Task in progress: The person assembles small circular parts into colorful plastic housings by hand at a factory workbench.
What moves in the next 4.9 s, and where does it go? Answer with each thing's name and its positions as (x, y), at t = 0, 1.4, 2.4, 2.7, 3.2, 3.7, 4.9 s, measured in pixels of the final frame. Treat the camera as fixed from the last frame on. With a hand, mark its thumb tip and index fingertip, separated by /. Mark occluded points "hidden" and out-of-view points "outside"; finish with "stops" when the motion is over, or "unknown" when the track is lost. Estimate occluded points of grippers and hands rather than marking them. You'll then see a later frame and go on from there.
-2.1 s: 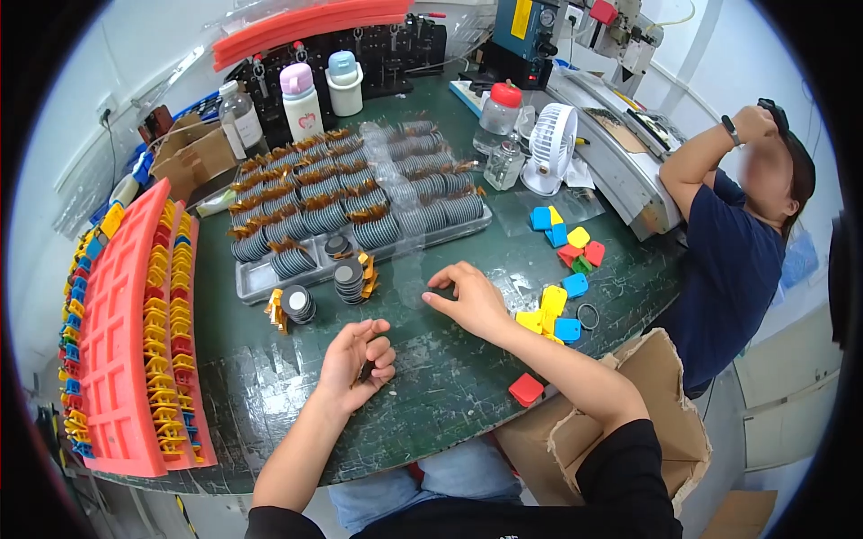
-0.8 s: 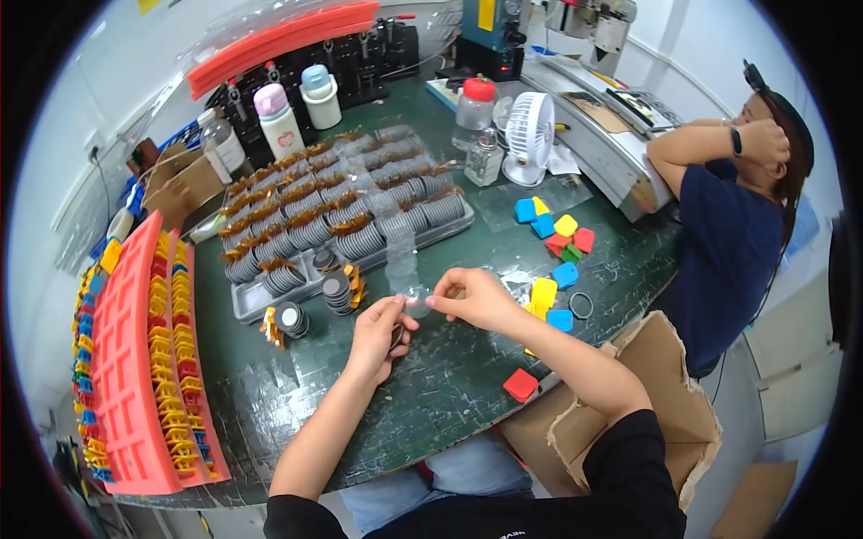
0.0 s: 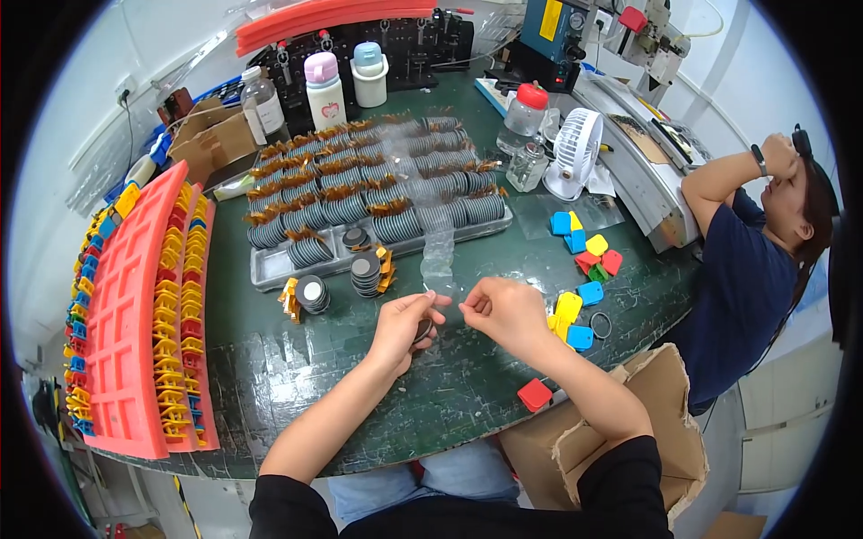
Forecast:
round black disc with orange flex cable: (422, 330) (420, 341) (423, 345) (414, 345) (414, 343) (431, 314) (430, 285)
left hand: (430, 293)/(446, 301) (392, 280)/(474, 305) (397, 283)/(474, 306) (389, 283)/(456, 304) (400, 280)/(463, 300) (414, 294)/(451, 305) (412, 290)/(458, 307)
right hand: (466, 308)/(478, 305) (452, 350)/(458, 342) (443, 349)/(444, 321) (429, 347)/(418, 323) (422, 349)/(408, 324) (440, 324)/(440, 314) (441, 294)/(447, 282)

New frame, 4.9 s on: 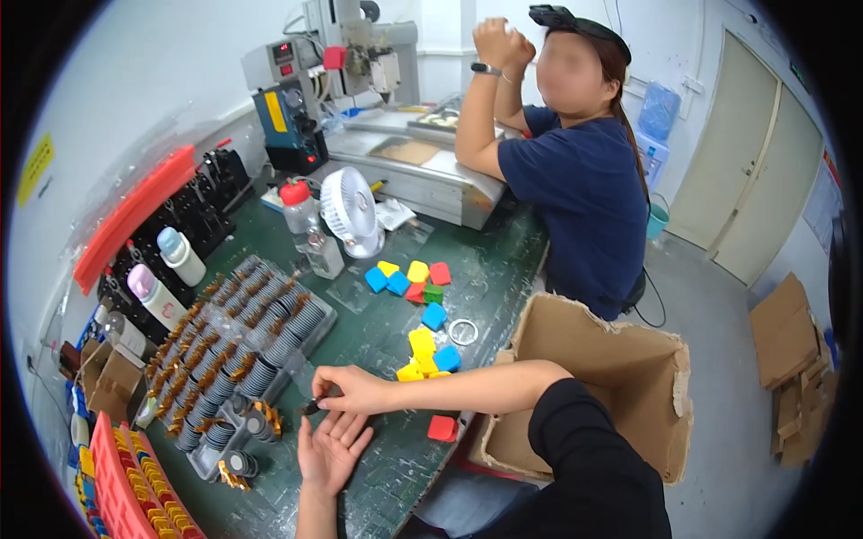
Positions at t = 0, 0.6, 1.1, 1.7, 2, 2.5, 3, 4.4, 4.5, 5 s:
round black disc with orange flex cable: (311, 406) (314, 404) (320, 422) (332, 426) (339, 412) (333, 410) (320, 443) (323, 451) (323, 453) (313, 478)
blue plastic housing: (398, 283) (398, 283) (398, 283) (398, 283) (398, 283) (398, 283) (398, 283) (326, 437) (324, 441) (327, 490)
left hand: (304, 417)/(346, 405) (306, 414)/(352, 407) (298, 417)/(330, 412) (324, 425)/(331, 416) (331, 415)/(336, 407) (325, 411)/(332, 403) (307, 445)/(316, 436) (316, 454)/(313, 436) (315, 455)/(313, 439) (305, 471)/(302, 454)
right hand: (324, 406)/(322, 394) (331, 401)/(325, 393) (339, 417)/(327, 415) (343, 421)/(332, 415) (346, 405)/(344, 395) (348, 350)/(353, 331) (406, 285)/(407, 271) (340, 431)/(337, 420) (340, 432)/(336, 417) (381, 300)/(373, 280)

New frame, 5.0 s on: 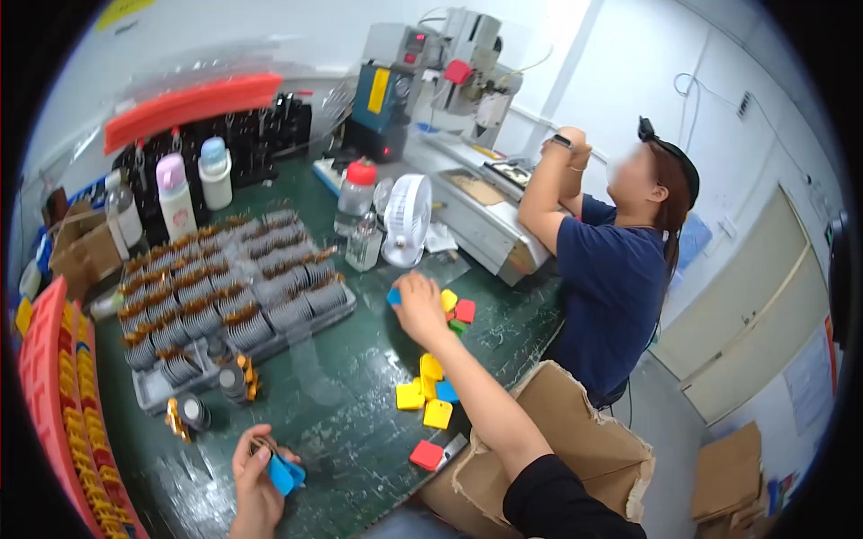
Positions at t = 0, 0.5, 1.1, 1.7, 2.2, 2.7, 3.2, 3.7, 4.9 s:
round black disc with orange flex cable: (270, 455) (271, 444) (274, 446) (270, 447) (271, 446) (271, 446) (273, 444) (273, 445) (282, 439)
blue plastic housing: (285, 474) (277, 466) (282, 469) (277, 472) (280, 471) (278, 470) (279, 470) (281, 470) (273, 461)
blue plastic housing: (396, 296) (361, 339) (360, 352) (355, 349) hidden hidden hidden (354, 352) (312, 401)
left hand: (266, 445)/(267, 426) (264, 435)/(270, 423) (271, 437)/(275, 425) (268, 438)/(272, 426) (269, 438)/(273, 424) (268, 442)/(274, 431) (269, 441)/(274, 431) (270, 440)/(276, 429) (291, 440)/(284, 427)
right hand: (397, 306)/(398, 284) (365, 346)/(359, 325) (358, 359)/(359, 344) (355, 362)/(353, 344) unknown

